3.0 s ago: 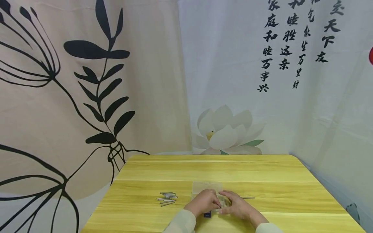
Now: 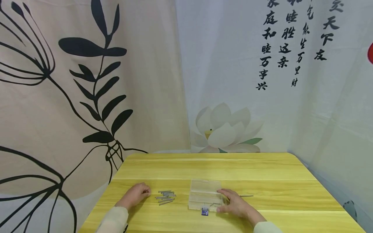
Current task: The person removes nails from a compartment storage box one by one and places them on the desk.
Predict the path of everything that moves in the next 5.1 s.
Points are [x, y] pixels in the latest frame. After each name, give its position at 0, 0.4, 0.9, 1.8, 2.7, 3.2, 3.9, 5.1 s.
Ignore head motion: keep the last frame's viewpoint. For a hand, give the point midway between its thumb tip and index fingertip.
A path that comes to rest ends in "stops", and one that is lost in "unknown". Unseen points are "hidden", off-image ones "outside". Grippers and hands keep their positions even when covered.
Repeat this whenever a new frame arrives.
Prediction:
left hand: [147, 195] [147, 195] [147, 189] [192, 186] [210, 203] [211, 205] stops

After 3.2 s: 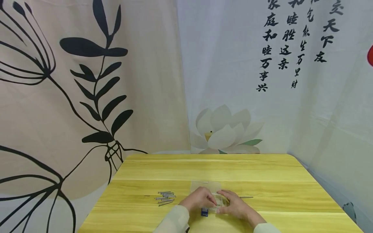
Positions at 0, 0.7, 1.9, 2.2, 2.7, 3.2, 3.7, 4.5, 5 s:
left hand: [211, 206] [212, 208] [211, 208] [211, 209] [210, 207] [210, 206] [214, 209] [213, 209] [205, 195]

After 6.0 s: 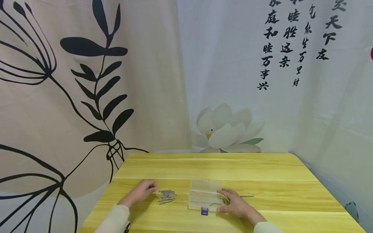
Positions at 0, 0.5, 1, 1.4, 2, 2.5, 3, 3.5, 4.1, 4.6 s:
left hand: [153, 189] [142, 197] [143, 197] [145, 194] [171, 186] [198, 192] [209, 196] [213, 200] [214, 204] [214, 205]

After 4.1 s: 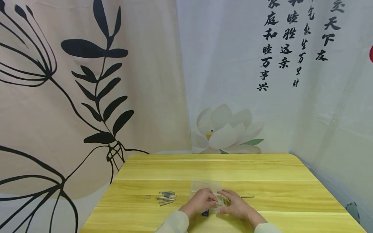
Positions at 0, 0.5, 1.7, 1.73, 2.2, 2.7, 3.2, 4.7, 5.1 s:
left hand: [215, 205] [214, 206] [214, 207] [214, 207] [214, 208] [214, 209] [213, 202] [142, 203] [144, 202]

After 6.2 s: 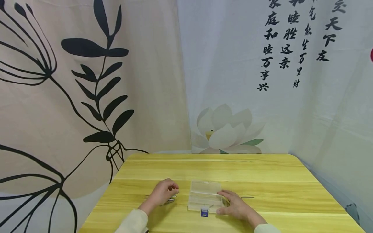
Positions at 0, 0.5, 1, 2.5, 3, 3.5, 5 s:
left hand: [176, 190] [203, 198] [209, 204] [208, 206] [209, 207] [210, 206] [142, 209]

